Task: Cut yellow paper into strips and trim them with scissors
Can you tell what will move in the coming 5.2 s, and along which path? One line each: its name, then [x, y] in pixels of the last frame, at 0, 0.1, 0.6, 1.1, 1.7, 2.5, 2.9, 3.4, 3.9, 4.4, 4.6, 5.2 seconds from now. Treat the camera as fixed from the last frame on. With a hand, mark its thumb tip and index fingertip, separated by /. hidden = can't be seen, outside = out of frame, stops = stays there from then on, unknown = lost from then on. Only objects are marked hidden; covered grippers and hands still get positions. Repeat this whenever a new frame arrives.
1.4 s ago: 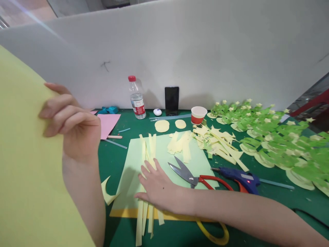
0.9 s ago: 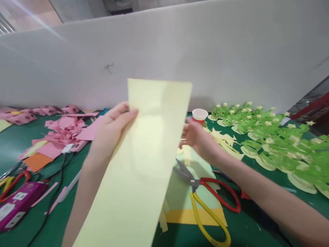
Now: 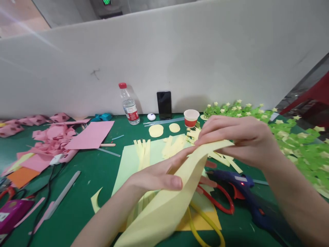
long yellow paper sheet: [172, 199] [172, 199] [172, 183] [171, 185] [178, 199] [178, 202] [182, 196] [183, 203] [181, 200] [183, 221] [185, 220] [175, 222]
right hand: [204, 143]/[198, 154] [202, 141]/[199, 150] [205, 141]/[205, 150] [193, 170]/[210, 179] [200, 171]/[211, 192] [202, 171]/[210, 194] [203, 161]/[215, 178] [201, 151]/[201, 159] [216, 156]/[222, 162] [199, 191]/[200, 210] [211, 183]/[220, 202] [193, 188]/[191, 199]

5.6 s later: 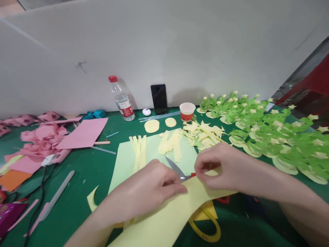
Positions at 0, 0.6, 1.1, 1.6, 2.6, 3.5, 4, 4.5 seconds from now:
long yellow paper sheet: [172, 214] [172, 210] [182, 195] [192, 176] [206, 162] [207, 172] [216, 162] [220, 151]
left hand: [190, 190]/[167, 204] [185, 187]/[171, 205] [194, 182]/[169, 184] [170, 178]/[146, 177] [145, 154]/[142, 168] [188, 168]/[194, 171] [170, 151]/[174, 155] [149, 137]/[149, 139]
right hand: [203, 177]/[204, 187] [206, 169]/[205, 174] [206, 153]/[213, 163] [234, 130]/[232, 137] [216, 147]/[223, 159] [196, 164]/[201, 180] unknown

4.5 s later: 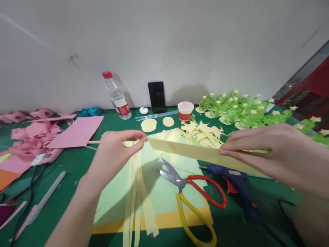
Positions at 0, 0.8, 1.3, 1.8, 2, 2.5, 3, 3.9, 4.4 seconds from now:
long yellow paper sheet: [218, 156] [207, 177] [219, 151] [212, 153] [204, 154] [182, 148] [180, 161] [176, 145] [179, 163]
left hand: [143, 138]/[143, 140] [185, 167]/[188, 170] [140, 128]/[143, 131] [175, 158]/[175, 161] [179, 162]/[177, 163] [164, 155]/[164, 161] [172, 163]/[175, 166] [166, 155]/[172, 150] [176, 169]/[180, 168]
right hand: [228, 149]/[227, 166] [194, 165]/[201, 180] [224, 142]/[227, 154] [190, 150]/[186, 160] [187, 155]/[184, 163] [205, 137]/[205, 144] [184, 155]/[187, 161] [192, 144]/[186, 144] [183, 161]/[183, 165]

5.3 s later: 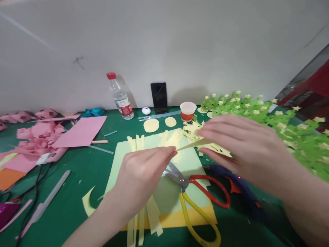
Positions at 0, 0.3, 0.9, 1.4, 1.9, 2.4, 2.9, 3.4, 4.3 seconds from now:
long yellow paper sheet: [186, 146] [187, 157] [210, 136] [210, 159] [209, 150] [188, 145] [181, 159] [181, 166] [181, 159]
left hand: [174, 156]/[173, 155] [183, 160]/[187, 158] [143, 129]/[145, 133] [170, 154]/[181, 141] [188, 166]/[183, 134] [198, 180]/[185, 142] [196, 182]/[196, 145] [197, 183]/[196, 140] [175, 157]/[181, 143]
right hand: [204, 145]/[199, 137] [197, 159]/[196, 168] [235, 133]/[236, 151] [210, 142]/[211, 154] [231, 99]/[201, 121] [181, 177]/[177, 145] [178, 168]/[175, 142] [179, 164]/[175, 135] [184, 142]/[177, 136]

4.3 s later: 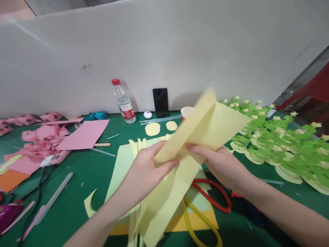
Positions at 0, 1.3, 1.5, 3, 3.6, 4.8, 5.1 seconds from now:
long yellow paper sheet: [182, 161] [210, 141] [218, 129] [241, 153] [203, 201] [182, 195] [182, 180]
left hand: [177, 159]/[182, 146] [141, 182]/[144, 186] [125, 136]/[134, 127] [253, 155]/[255, 152] [218, 174]/[216, 187] [198, 165]/[175, 182] [185, 170]/[163, 181]
right hand: [186, 145]/[178, 139] [271, 93]/[270, 100] [270, 99]/[260, 120] unknown

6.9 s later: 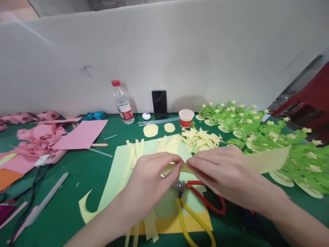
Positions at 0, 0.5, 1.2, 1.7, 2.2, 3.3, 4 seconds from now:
long yellow paper sheet: [224, 163] [228, 149] [228, 164] [229, 163] [225, 150] [175, 148] [184, 156]
left hand: [180, 164]/[184, 167] [149, 139]/[151, 144] [183, 167]/[189, 170] [175, 160]/[179, 164] [147, 133]/[148, 136] [153, 151]/[158, 152] [175, 157]/[178, 148]

